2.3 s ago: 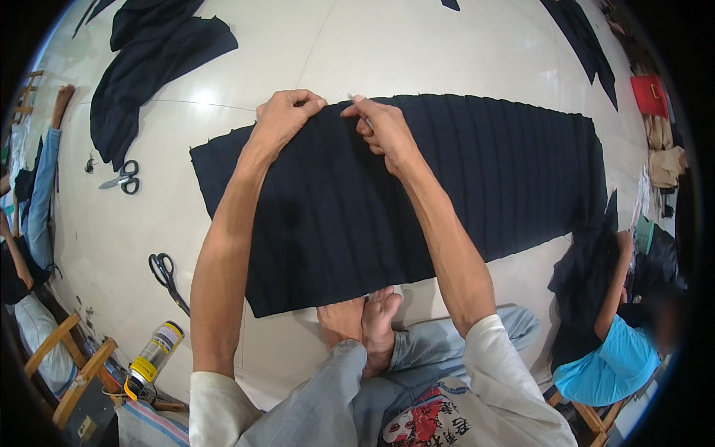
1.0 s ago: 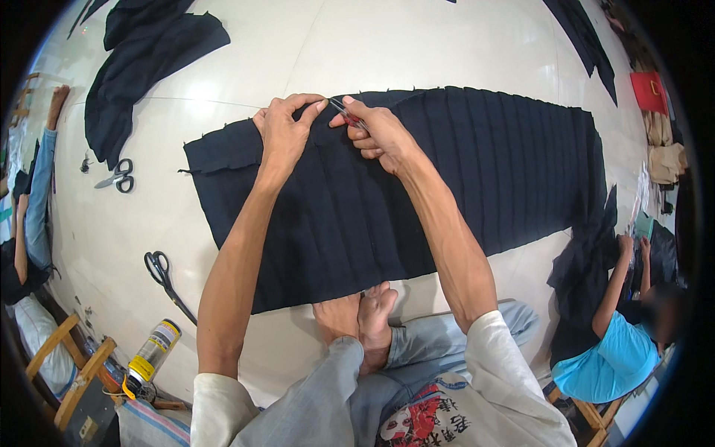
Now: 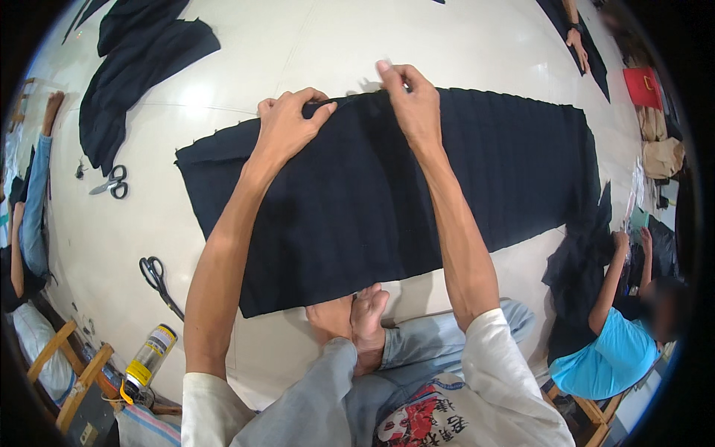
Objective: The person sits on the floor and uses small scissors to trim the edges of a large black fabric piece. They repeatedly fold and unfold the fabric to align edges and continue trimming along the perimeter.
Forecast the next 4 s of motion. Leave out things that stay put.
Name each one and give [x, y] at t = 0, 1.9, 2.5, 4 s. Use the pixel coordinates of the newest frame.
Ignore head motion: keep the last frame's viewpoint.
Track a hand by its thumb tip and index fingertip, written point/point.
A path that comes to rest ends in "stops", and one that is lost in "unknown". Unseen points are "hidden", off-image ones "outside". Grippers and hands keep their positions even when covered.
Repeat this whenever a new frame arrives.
large black pleated fabric: [382, 190] [390, 195] [389, 191] [400, 194]
small red thread snips: [389, 74] [357, 121] [361, 103] hidden
left hand: [333, 109]/[323, 103] [337, 111]/[334, 110] [340, 111]/[336, 108] [369, 110]/[363, 106]
right hand: [380, 69]/[381, 81] [359, 108]/[352, 133] [362, 94]/[359, 116] [382, 107]/[379, 125]

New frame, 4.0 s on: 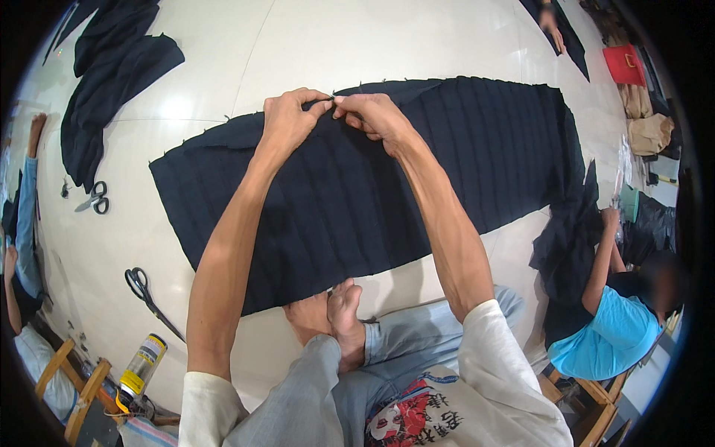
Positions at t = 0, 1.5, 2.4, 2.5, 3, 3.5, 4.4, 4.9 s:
large black pleated fabric: [366, 182] [374, 177] [390, 170] [394, 170] [393, 174] [377, 174] [351, 206] [341, 207]
small red thread snips: hidden hidden [490, 91] [494, 98] [513, 134] [506, 159] [385, 135] [341, 138]
left hand: [329, 102]/[324, 99] [349, 93]/[343, 90] [314, 122]/[317, 109] [313, 120]/[319, 112] [321, 193]/[329, 188] [292, 187]/[269, 154] [329, 126]/[321, 102] [323, 125]/[318, 122]
right hand: [341, 97]/[340, 116] [361, 85]/[362, 106] [496, 96]/[493, 81] [500, 100]/[496, 75] [521, 137]/[521, 128] [510, 164]/[510, 143] [392, 135]/[366, 152] [345, 124]/[327, 147]

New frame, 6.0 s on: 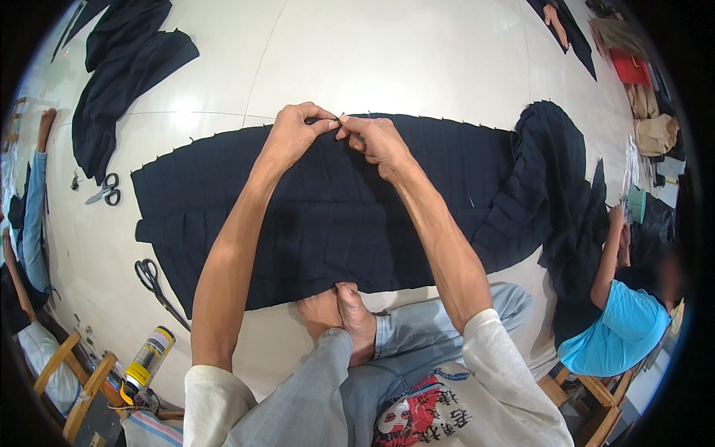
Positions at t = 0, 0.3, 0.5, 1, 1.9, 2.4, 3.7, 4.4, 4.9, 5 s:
large black pleated fabric: [352, 205] [355, 202] [360, 202] [360, 202] [367, 200] [369, 203] [381, 201] stops
small red thread snips: [352, 130] [380, 135] [386, 133] [381, 134] [414, 136] [407, 135] [429, 137] [428, 135] [438, 132] [439, 133]
left hand: [334, 122]/[331, 122] [350, 124]/[341, 121] [364, 121]/[354, 117] [358, 120]/[355, 119] [394, 125]/[380, 117] [387, 122]/[382, 119] [410, 124]/[402, 118] [408, 123]/[402, 120] [385, 124]/[379, 120] [390, 126]/[380, 124]
right hand: [345, 116]/[343, 138] [380, 119]/[363, 137] [387, 120]/[371, 138] [382, 120]/[370, 139] [415, 123]/[399, 139] [407, 122]/[395, 141] [432, 124]/[418, 141] [425, 122]/[418, 140] [439, 117]/[422, 131] [442, 118]/[424, 131]

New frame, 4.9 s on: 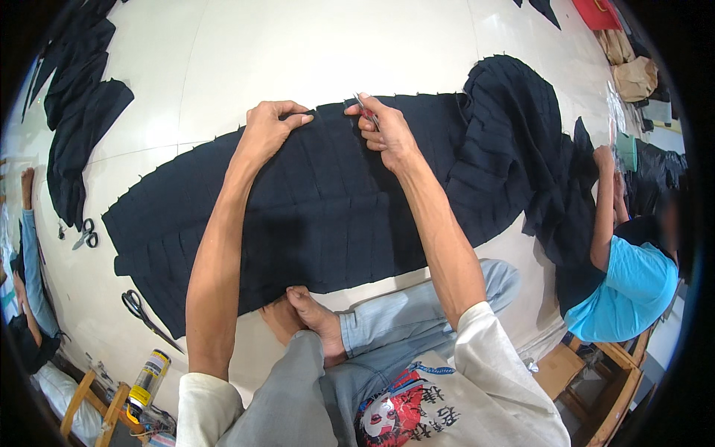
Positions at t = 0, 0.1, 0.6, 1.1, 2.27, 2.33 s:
large black pleated fabric: [320, 199] [320, 197] [332, 196] [334, 196] stops
small red thread snips: [368, 113] [369, 114] [386, 115] stops
left hand: [309, 118]/[305, 116] [314, 120]/[307, 120] [368, 105]/[361, 104] [365, 106]/[358, 103] stops
right hand: [364, 97]/[351, 116] [368, 98]/[353, 116] [386, 102]/[373, 123] [382, 102]/[372, 124] stops

